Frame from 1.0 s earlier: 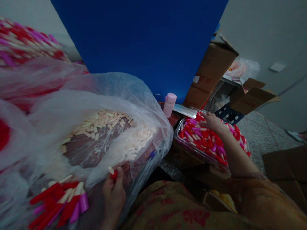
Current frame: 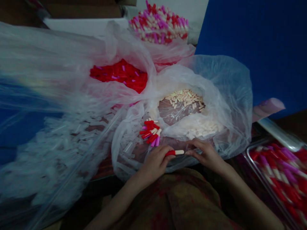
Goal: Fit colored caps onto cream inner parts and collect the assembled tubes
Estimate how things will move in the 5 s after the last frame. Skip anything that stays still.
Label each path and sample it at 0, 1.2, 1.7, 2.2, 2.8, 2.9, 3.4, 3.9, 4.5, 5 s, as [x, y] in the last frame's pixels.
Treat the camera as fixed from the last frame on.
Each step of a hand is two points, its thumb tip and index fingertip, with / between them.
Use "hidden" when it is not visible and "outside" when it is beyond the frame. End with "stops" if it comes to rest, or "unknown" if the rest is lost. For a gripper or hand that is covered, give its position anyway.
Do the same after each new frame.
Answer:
red tube with cream tip: [174, 153] [127, 155] [145, 149] [152, 150] [160, 149] [160, 149] [172, 153] [174, 154] stops
red tube with cream tip: hidden hidden hidden hidden hidden hidden hidden hidden [134, 142] [113, 156]
left hand: [172, 155]/[174, 155] [118, 162]/[123, 161] [137, 156]/[140, 153] [147, 155]/[150, 154] [152, 154]/[157, 150] [155, 152]/[159, 152] [166, 158]/[168, 154] [155, 139]/[153, 138] [136, 145]/[139, 145] [117, 159]/[120, 159]
right hand: [187, 152]/[185, 146] [136, 145]/[136, 142] [152, 147]/[150, 144] [157, 150]/[149, 148] [160, 148]/[160, 153] [160, 149]/[161, 151] [170, 151]/[174, 157] [182, 127]/[182, 127] [155, 128]/[156, 129] [139, 144]/[137, 144]

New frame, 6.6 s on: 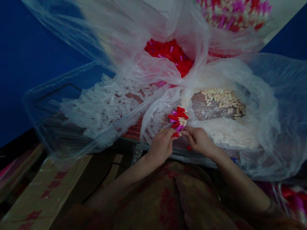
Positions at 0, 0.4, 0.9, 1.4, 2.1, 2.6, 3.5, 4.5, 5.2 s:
red tube with cream tip: [176, 134] [184, 137] [190, 144] [187, 143] stops
red tube with cream tip: hidden hidden hidden hidden [181, 137] [146, 126] [165, 134] [190, 143] [183, 137]
left hand: [174, 136]/[177, 136] [181, 139]/[184, 140] [191, 144]/[187, 142] [175, 121]/[177, 119] [175, 138]/[180, 139] [148, 130]/[147, 131] [164, 136]/[163, 138] [184, 143]/[187, 147] [172, 112]/[179, 121]
right hand: [183, 134]/[181, 136] [190, 138]/[187, 141] [194, 140]/[195, 142] [188, 125]/[186, 121] [188, 139]/[177, 135] [181, 124]/[177, 123] [181, 133]/[174, 128] [195, 145]/[193, 147] [187, 143]/[184, 139]

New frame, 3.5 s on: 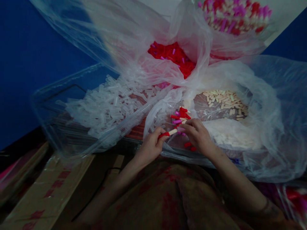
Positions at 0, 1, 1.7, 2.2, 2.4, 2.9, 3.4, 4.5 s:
red tube with cream tip: [168, 134] [193, 142] [187, 137] [187, 142] [186, 142] [189, 138] [190, 140] [197, 139]
left hand: [167, 136]/[166, 138] [187, 142]/[191, 146] [176, 112]/[182, 120] [180, 109]/[188, 121] [177, 108]/[184, 120] [174, 109]/[181, 122] [178, 109]/[186, 121] [189, 132]/[185, 129]
right hand: [184, 132]/[177, 128] [198, 145]/[196, 147] [190, 142]/[187, 139] [189, 146]/[188, 155] [183, 148]/[185, 152] [190, 143]/[188, 144] [190, 141]/[189, 145] [204, 142]/[202, 139]

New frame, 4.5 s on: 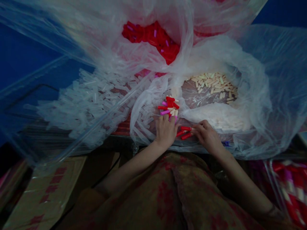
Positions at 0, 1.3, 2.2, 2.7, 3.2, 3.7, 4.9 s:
pink tube with cream tip: hidden [170, 136] [150, 130] [158, 132] [164, 134] [166, 129] hidden
left hand: [177, 123]/[174, 120] [165, 137]/[170, 137] [150, 133]/[152, 137] [156, 135]/[161, 134] [159, 136]/[165, 135] [165, 131]/[167, 134] [164, 125]/[165, 123]
right hand: [193, 130]/[192, 128] [176, 135]/[171, 136] [167, 125]/[157, 124] [165, 134]/[163, 133] [169, 132]/[169, 136] [174, 131]/[170, 132] [178, 123]/[170, 118]

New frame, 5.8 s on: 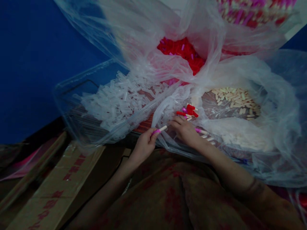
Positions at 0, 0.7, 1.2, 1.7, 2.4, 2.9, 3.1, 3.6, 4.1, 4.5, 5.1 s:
pink tube with cream tip: [160, 130] [165, 132] [178, 135] [199, 129] [197, 129] [195, 129] [195, 129] [195, 129] [195, 129] [195, 129] hidden
red tube with cream tip: hidden hidden hidden hidden [182, 131] [154, 129] [155, 128] [168, 130] [183, 139] [204, 132] [202, 131]
pink tube with cream tip: hidden hidden hidden hidden [184, 118] [184, 118] [184, 118] [184, 118] [184, 118] [184, 124] [183, 131]
left hand: [159, 132]/[160, 136] [166, 133]/[166, 138] [171, 137]/[176, 137] [186, 127]/[185, 124] [179, 133]/[181, 131] [153, 132]/[153, 131] [154, 131]/[154, 131] [168, 131]/[168, 133] [175, 140]/[181, 139] [184, 126]/[183, 122] [180, 133]/[180, 131]
right hand: [173, 128]/[167, 126] [177, 132]/[168, 129] [179, 134]/[181, 140] [206, 129]/[202, 129] [189, 132]/[184, 131] [169, 125]/[163, 123] [173, 125]/[168, 123] [180, 132]/[169, 128] [183, 135]/[186, 144] [211, 134]/[208, 132] [191, 132]/[185, 129]

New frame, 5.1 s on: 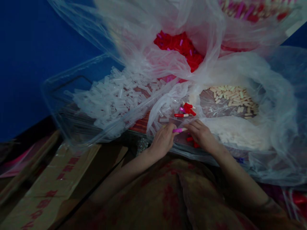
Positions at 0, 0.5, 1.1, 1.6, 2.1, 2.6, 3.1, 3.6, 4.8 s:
pink tube with cream tip: [179, 130] [167, 138] [154, 133] [162, 132] [165, 134] [177, 135] [183, 135] [196, 137] hidden
red tube with cream tip: [181, 115] [181, 115] [181, 115] [181, 115] [181, 115] [181, 115] [181, 115] [181, 115] [176, 124]
left hand: [176, 132]/[176, 130] [163, 142]/[167, 143] [150, 136]/[153, 136] [159, 136]/[161, 135] [165, 135]/[166, 137] [168, 139]/[175, 138] [182, 135]/[181, 141] [191, 139]/[191, 138] [173, 126]/[176, 126]
right hand: [188, 131]/[181, 128] [175, 139]/[168, 138] [167, 126]/[163, 124] [174, 125]/[177, 116] [176, 133]/[171, 131] [181, 131]/[182, 138] [192, 137]/[184, 135] [199, 139]/[195, 136] [180, 126]/[177, 123]

